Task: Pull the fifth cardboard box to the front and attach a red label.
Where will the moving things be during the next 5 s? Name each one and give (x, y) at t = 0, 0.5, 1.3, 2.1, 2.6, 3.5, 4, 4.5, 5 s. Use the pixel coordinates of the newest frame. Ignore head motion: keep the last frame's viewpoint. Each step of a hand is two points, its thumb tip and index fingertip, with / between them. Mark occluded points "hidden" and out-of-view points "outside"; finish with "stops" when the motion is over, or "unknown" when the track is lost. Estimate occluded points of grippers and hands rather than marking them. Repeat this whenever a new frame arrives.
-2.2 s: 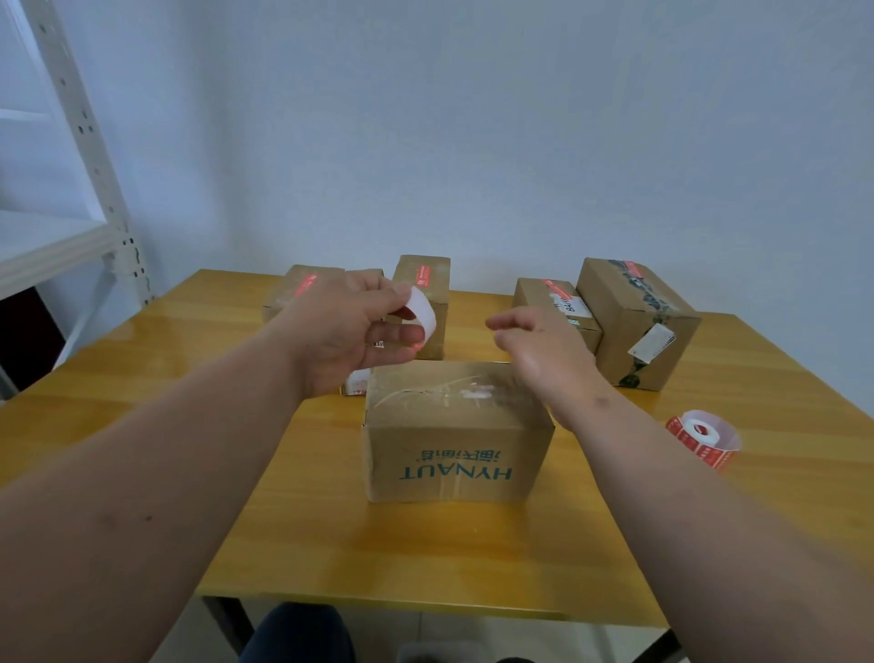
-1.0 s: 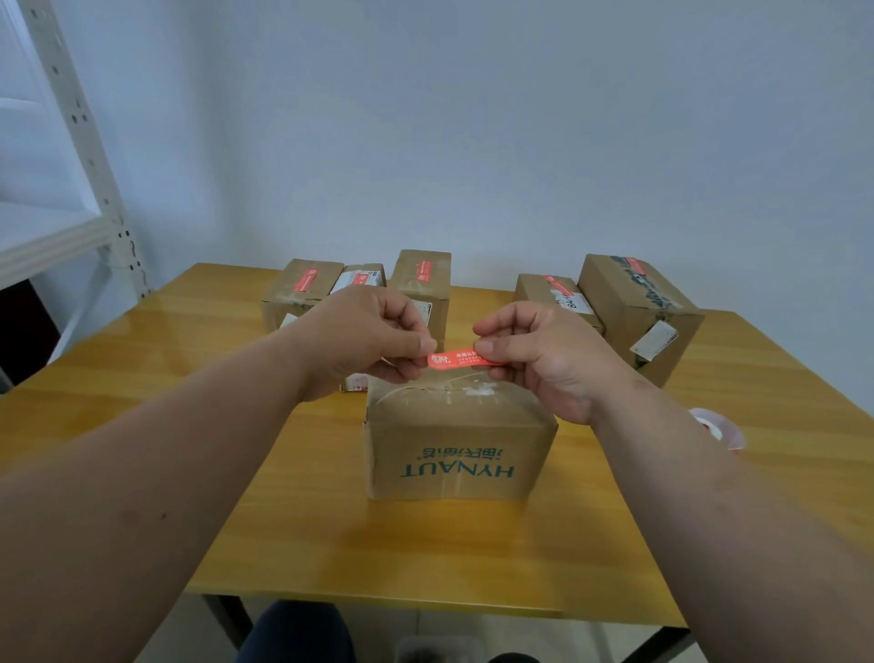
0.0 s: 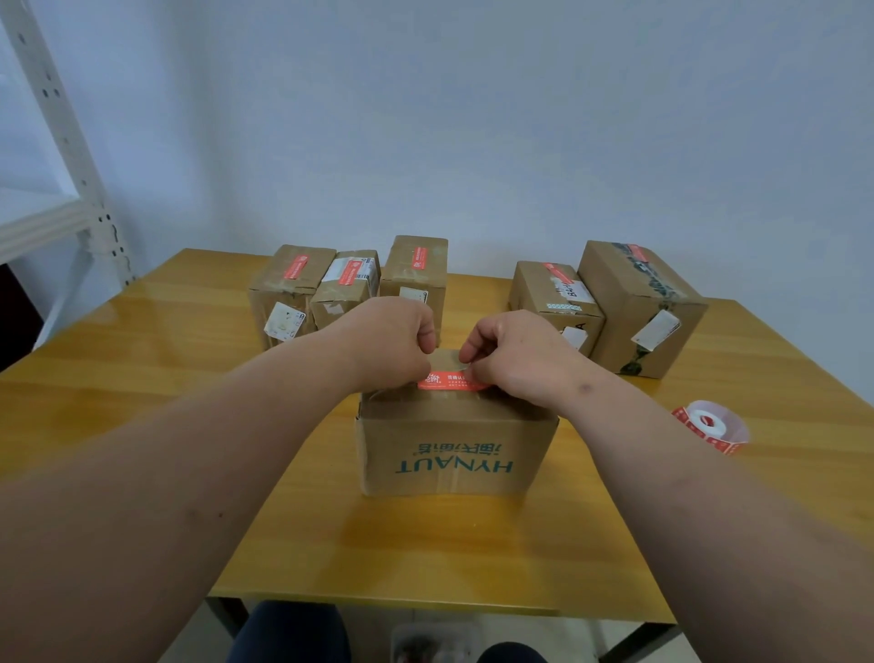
left hand: (426, 363)/(436, 350) (425, 364)/(436, 351) (420, 373)/(433, 346) (449, 375)/(432, 344) (422, 370)/(432, 344) (410, 375)/(435, 351) (454, 377)/(432, 347) (430, 370)/(434, 345) (361, 317)/(379, 360)
right hand: (465, 374)/(457, 362) (466, 374)/(458, 361) (502, 371)/(480, 345) (456, 383)/(476, 345) (485, 366)/(480, 345) (432, 378)/(480, 353) (479, 382)/(473, 350) (492, 375)/(477, 346) (512, 306)/(502, 351)

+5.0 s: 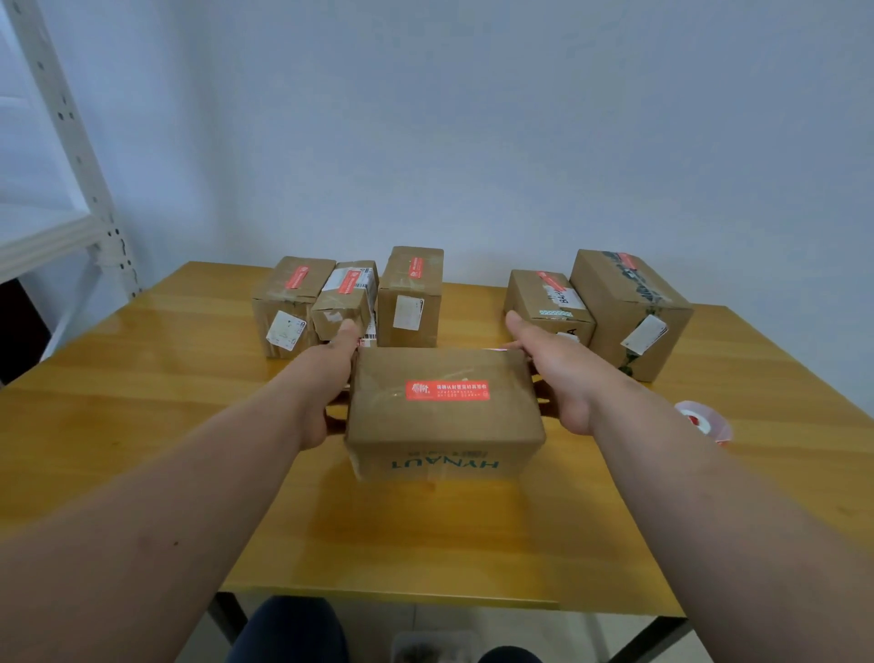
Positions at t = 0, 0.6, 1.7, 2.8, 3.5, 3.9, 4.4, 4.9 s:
red label: hidden (405, 351) (406, 381) (428, 387) (430, 386) (431, 388) (416, 378) (393, 328)
left hand: (358, 323)/(375, 364) (352, 311)/(355, 339) (376, 343)/(403, 346) (423, 372)/(441, 386) (430, 374)/(458, 373) (431, 371)/(440, 385) (419, 352)/(423, 370) (390, 299)/(403, 313)
right hand: (502, 311)/(494, 355) (529, 326)/(518, 336) (484, 366)/(451, 351) (490, 369)/(455, 351) stops

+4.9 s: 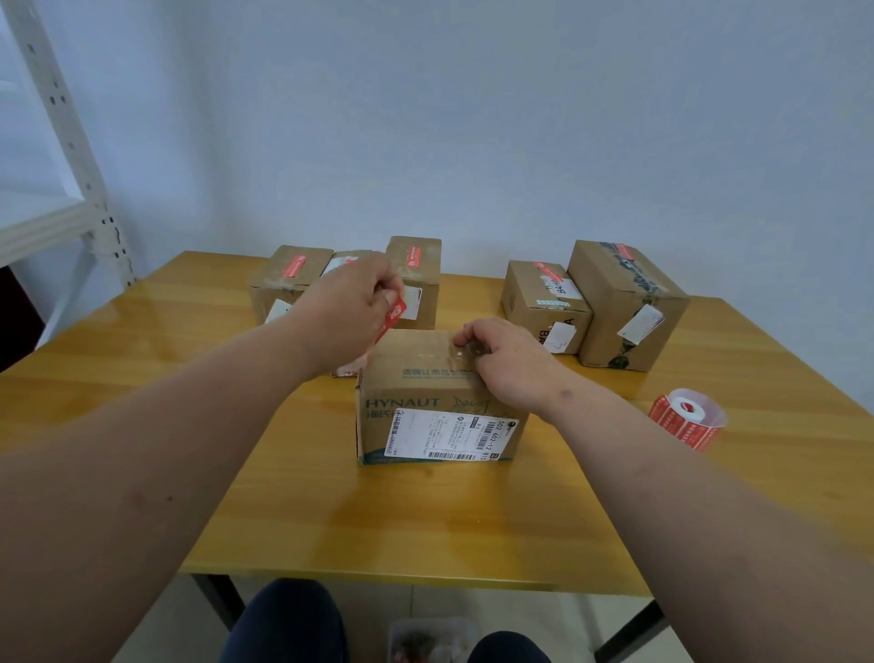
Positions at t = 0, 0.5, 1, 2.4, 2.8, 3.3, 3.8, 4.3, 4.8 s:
red label: (392, 314) (410, 303) (423, 323) (439, 344) (439, 351) (440, 354) (442, 357) (444, 359) (433, 358)
left hand: (389, 286)/(402, 299) (405, 284)/(395, 290) (407, 288)/(395, 290) (405, 329)/(411, 338) (410, 337)/(408, 344) (412, 346)/(409, 348) (444, 340)/(396, 316) (427, 356)/(408, 318) (414, 324)/(398, 320)
right hand: (488, 357)/(452, 341) (444, 290)/(459, 335) (433, 337)/(447, 344) (468, 329)/(464, 324) (462, 335)/(465, 330) (462, 343)/(463, 334) (440, 339)/(476, 311) (473, 361)/(463, 332) (438, 359)/(459, 333)

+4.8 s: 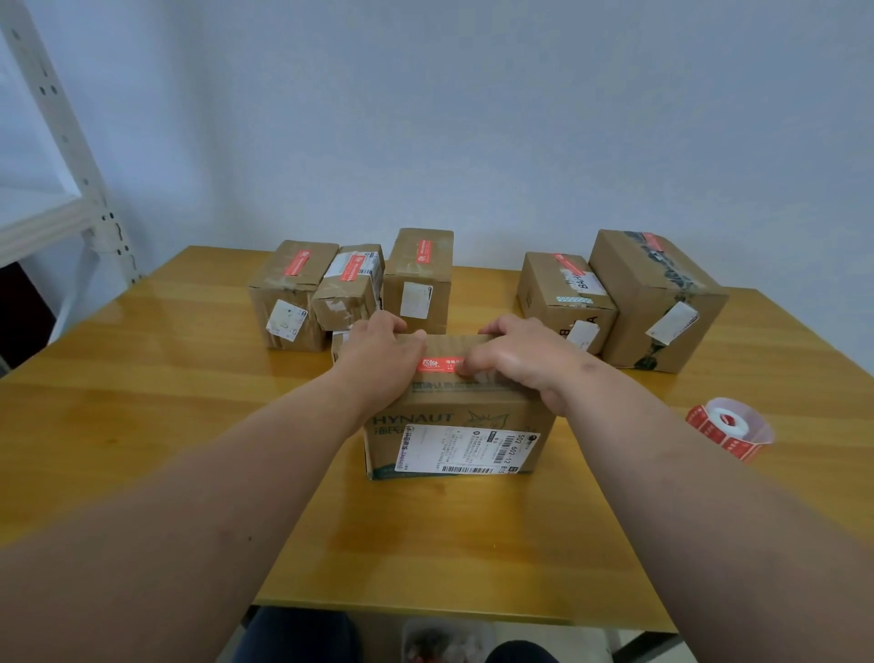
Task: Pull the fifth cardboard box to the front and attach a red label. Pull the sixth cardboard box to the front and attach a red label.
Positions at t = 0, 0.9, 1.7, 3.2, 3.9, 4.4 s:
HYNAUT cardboard box: (456, 409) (456, 409) (457, 410) (513, 363) (487, 278) (487, 278)
red label: (444, 365) (458, 366) (466, 365) (518, 318) (491, 246) (491, 246)
BAHA cardboard box: (565, 298) (565, 298) (565, 298) (565, 298) (565, 284) (565, 318)
left hand: (423, 328)/(407, 322) (450, 353)/(410, 328) (458, 350)/(412, 333) (504, 358)/(496, 309) (478, 272)/(476, 264) (486, 305)/(481, 269)
right hand: (449, 368)/(472, 336) (460, 362)/(472, 336) (455, 353)/(472, 336) (503, 328)/(539, 305) (536, 309)/(558, 274) (527, 339)/(556, 311)

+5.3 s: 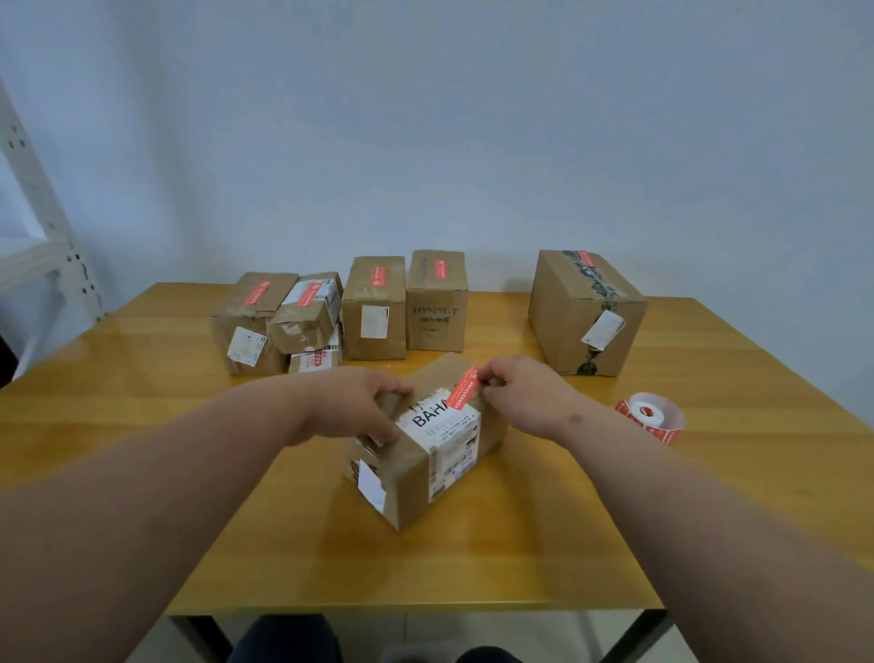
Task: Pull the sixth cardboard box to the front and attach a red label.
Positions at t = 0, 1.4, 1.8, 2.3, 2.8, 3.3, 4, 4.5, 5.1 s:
BAHA cardboard box: (427, 437) (401, 431) stops
red label: (464, 388) (435, 405) (409, 411) (406, 410) (404, 410) (420, 401) (441, 388) (443, 377) (455, 328)
left hand: (403, 433)/(422, 384) (418, 427)/(397, 377) stops
right hand: (488, 385)/(473, 377) (477, 389)/(482, 396) (410, 407)/(417, 404) (406, 404)/(422, 406) (400, 412)/(421, 408) (394, 407)/(416, 401) (444, 375)/(454, 378) (449, 362)/(457, 362) (466, 320)/(471, 321)

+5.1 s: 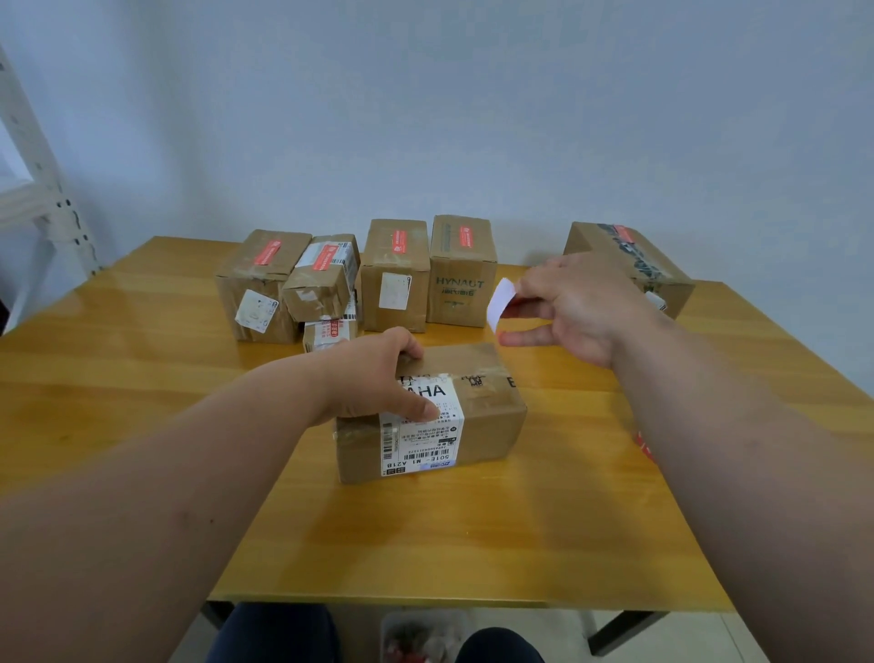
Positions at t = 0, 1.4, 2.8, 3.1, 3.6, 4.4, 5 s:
red label: (500, 303) (445, 335) (432, 380) (434, 381) (433, 385) stops
left hand: (440, 414)/(427, 354) (413, 334)/(415, 337) (407, 372)/(399, 365) (407, 384)/(402, 346) (409, 389)/(401, 349) (412, 379)/(402, 348) (437, 380)/(399, 350)
right hand: (509, 295)/(516, 297) (458, 325)/(462, 323) (440, 367)/(468, 332) (457, 374)/(463, 337) (456, 390)/(463, 343) (471, 379)/(467, 341) (433, 375)/(464, 344)

